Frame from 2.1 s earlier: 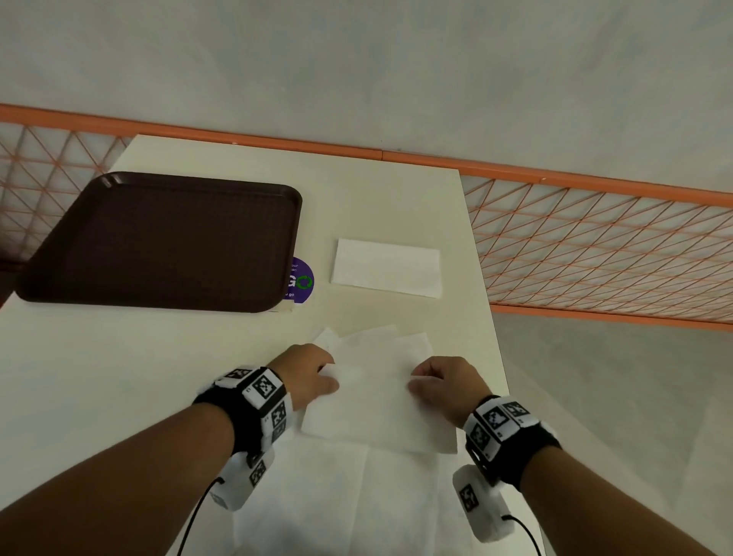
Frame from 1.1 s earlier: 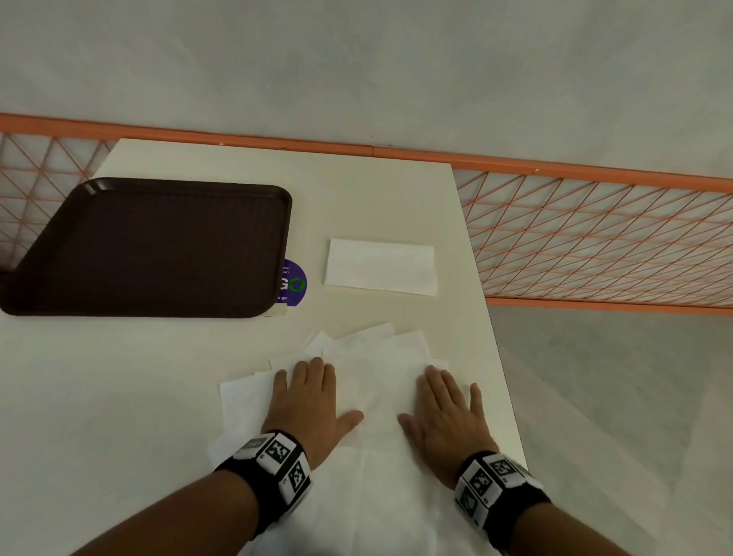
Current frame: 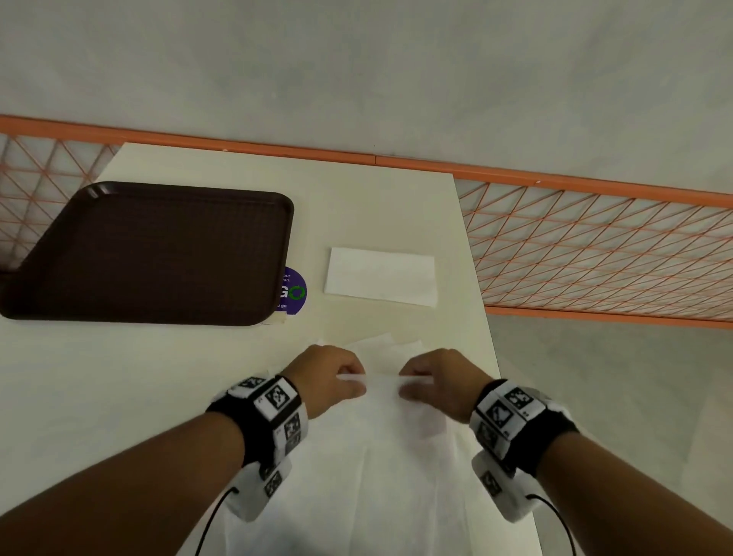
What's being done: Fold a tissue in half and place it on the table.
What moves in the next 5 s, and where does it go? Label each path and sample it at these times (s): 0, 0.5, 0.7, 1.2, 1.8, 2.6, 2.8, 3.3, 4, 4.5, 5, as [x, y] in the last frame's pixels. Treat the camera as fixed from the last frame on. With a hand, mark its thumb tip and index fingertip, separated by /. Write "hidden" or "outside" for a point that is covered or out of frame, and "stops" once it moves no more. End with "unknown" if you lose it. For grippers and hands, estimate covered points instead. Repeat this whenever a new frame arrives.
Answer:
white paper tissue: [378, 407] [386, 316] [383, 293] [385, 280] [380, 282] [379, 282] [380, 282] [377, 274] stops
white paper tissue: hidden hidden hidden hidden hidden hidden hidden [352, 432] [333, 456] [347, 438] [365, 431]
left hand: [366, 386]/[364, 375] [342, 302]/[343, 302] [337, 271]/[338, 283] [342, 256]/[335, 265] [342, 259]/[322, 268] [360, 300]/[361, 244] [359, 303]/[362, 243] [355, 321]/[348, 317] [327, 410]/[316, 388] [319, 390]/[311, 392] [358, 415]/[357, 415]
right hand: [402, 391]/[400, 389] [424, 307]/[426, 310] [430, 291]/[434, 294] [427, 264]/[433, 270] [419, 270]/[437, 277] [403, 304]/[403, 250] [403, 307]/[404, 246] [396, 347]/[396, 330] [357, 437]/[360, 425] [381, 432]/[395, 432] [410, 424]/[402, 427]

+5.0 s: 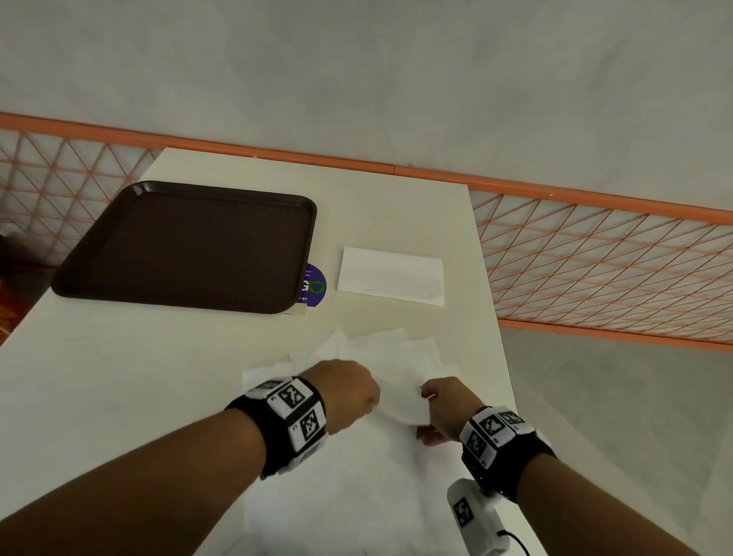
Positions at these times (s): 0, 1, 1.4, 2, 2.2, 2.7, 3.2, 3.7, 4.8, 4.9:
white paper tissue: [378, 413] [374, 400] [379, 400] [397, 323] [395, 286] [395, 277] stops
white paper tissue: hidden hidden hidden hidden hidden hidden hidden [350, 407] [344, 433] [343, 434]
left hand: [372, 396]/[370, 398] [353, 383]/[360, 362] [358, 379]/[354, 376] [359, 293]/[353, 301] [357, 261]/[350, 271] [358, 249]/[348, 253] [362, 254]/[338, 264] [344, 308]/[329, 315] [324, 393]/[316, 368] [324, 390]/[316, 365]
right hand: [421, 411]/[413, 413] [389, 398]/[394, 378] [405, 377]/[405, 380] [435, 305]/[440, 314] [440, 271]/[441, 275] [432, 263]/[439, 266] [428, 269]/[446, 280] [389, 352]/[393, 345] [379, 411]/[407, 391] [375, 409]/[405, 389]

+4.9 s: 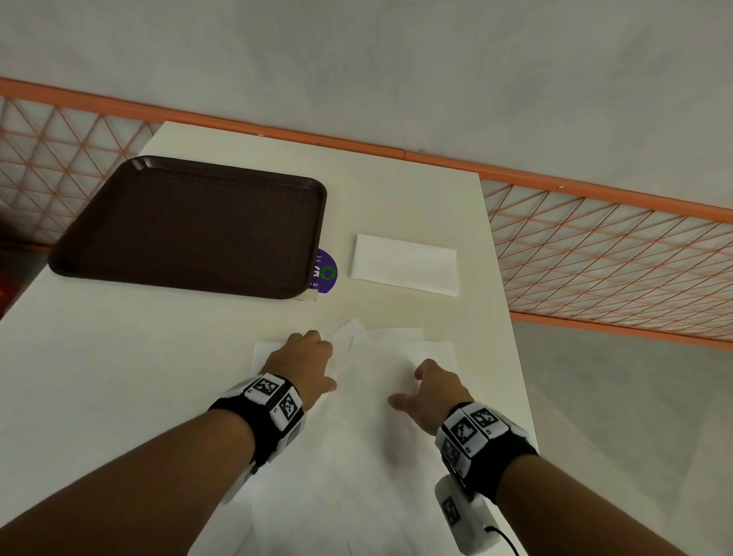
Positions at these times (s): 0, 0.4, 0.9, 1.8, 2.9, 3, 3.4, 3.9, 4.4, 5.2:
white paper tissue: [359, 422] [355, 422] [358, 411] [373, 407] [375, 387] [375, 389] [374, 381] [382, 382] [386, 352] [410, 260]
left hand: [339, 378]/[329, 352] [339, 376]/[329, 351] [339, 370]/[340, 326] [347, 377]/[346, 369] [368, 387]/[359, 346] [378, 390]/[368, 352] [357, 381]/[351, 350] [352, 376]/[370, 344] [354, 346]/[350, 344] [367, 233]/[356, 243]
right hand: [390, 398]/[419, 379] [382, 404]/[402, 380] [408, 398]/[401, 374] [422, 382]/[409, 384] [393, 391]/[393, 349] [379, 394]/[381, 355] [393, 385]/[395, 357] [400, 382]/[399, 361] [422, 330]/[423, 339] [449, 250]/[454, 258]

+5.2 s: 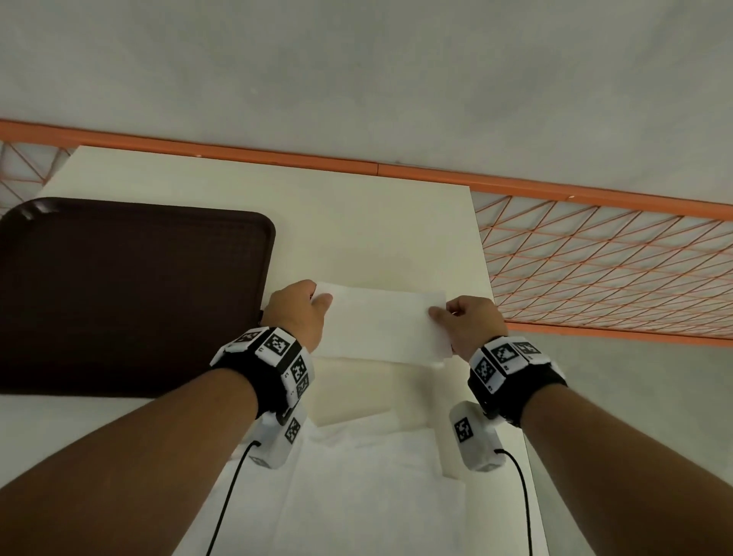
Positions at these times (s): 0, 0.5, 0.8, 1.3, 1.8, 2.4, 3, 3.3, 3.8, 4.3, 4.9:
white paper tissue: hidden hidden hidden outside outside outside outside outside outside [344, 551] outside
left hand: [322, 292]/[304, 311] [331, 302]/[304, 308] [328, 304]/[302, 305] [328, 484]/[327, 447] outside/[321, 481] [301, 526]/[292, 493] [273, 474]/[279, 478] [279, 524]/[290, 508] [284, 542]/[291, 519] [275, 520]/[290, 497] [266, 483]/[279, 485]
right hand: [430, 308]/[438, 318] [422, 316]/[444, 320] [430, 319]/[456, 316] [370, 501]/[379, 452] [367, 514]/[381, 487] [374, 530]/[378, 515] [406, 553]/[410, 518] [411, 532]/[412, 525] outside/[394, 536] [417, 541]/[409, 516] [417, 519]/[408, 524]

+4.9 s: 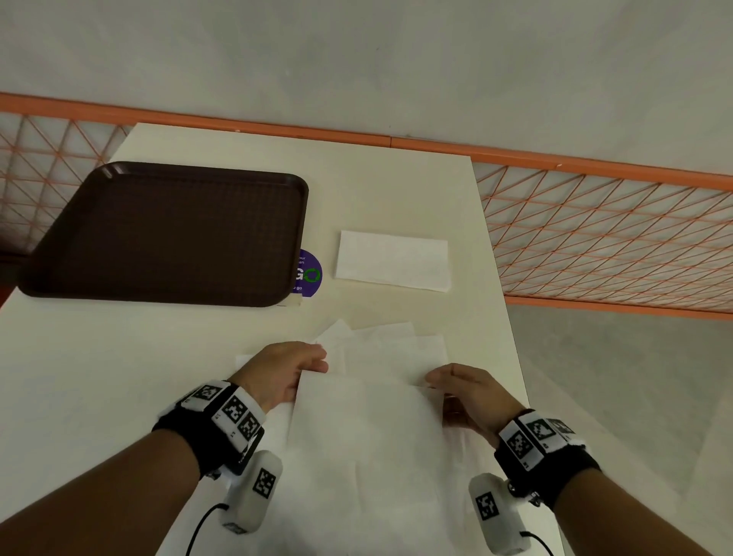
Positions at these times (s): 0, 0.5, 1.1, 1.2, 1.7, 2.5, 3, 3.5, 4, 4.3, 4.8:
white paper tissue: [369, 422] [376, 414] [379, 417] [379, 417] [382, 409] [393, 296] [397, 256] [393, 261] stops
left hand: [320, 353]/[329, 357] [350, 400]/[344, 379] [351, 417]/[327, 379] [358, 410]/[333, 375] [348, 413]/[338, 390] [348, 270]/[348, 275] [351, 234]/[339, 242] [356, 242]/[333, 254] [355, 270]/[338, 271] [348, 369]/[337, 372] [348, 419]/[345, 399]
right hand: [432, 383]/[425, 388] [411, 387]/[409, 355] [418, 424]/[432, 396] [414, 419]/[428, 385] [410, 419]/[425, 398] [437, 290]/[439, 299] [436, 248]/[446, 253] [431, 254]/[447, 265] [430, 295]/[439, 297] [397, 386]/[420, 376] [388, 390]/[402, 381]

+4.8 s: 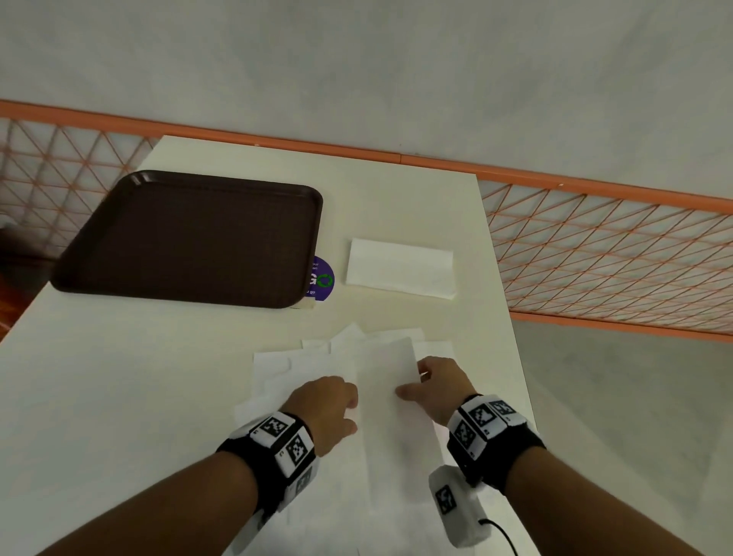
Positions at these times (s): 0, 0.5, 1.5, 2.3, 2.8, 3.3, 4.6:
white paper tissue: [384, 418] [400, 413] [372, 401] [378, 406] [378, 406] [378, 405] [403, 277]
left hand: [358, 417]/[355, 398] [354, 362]/[349, 342] [318, 374]/[342, 358] [380, 387]/[376, 355] [349, 395]/[331, 381] [355, 382]/[354, 378] [365, 243]/[352, 250]
right hand: [397, 390]/[410, 383] [402, 343]/[400, 343] [431, 382]/[411, 374] [383, 395]/[385, 361] [420, 406]/[429, 398] [402, 388]/[408, 374] [448, 257]/[451, 265]

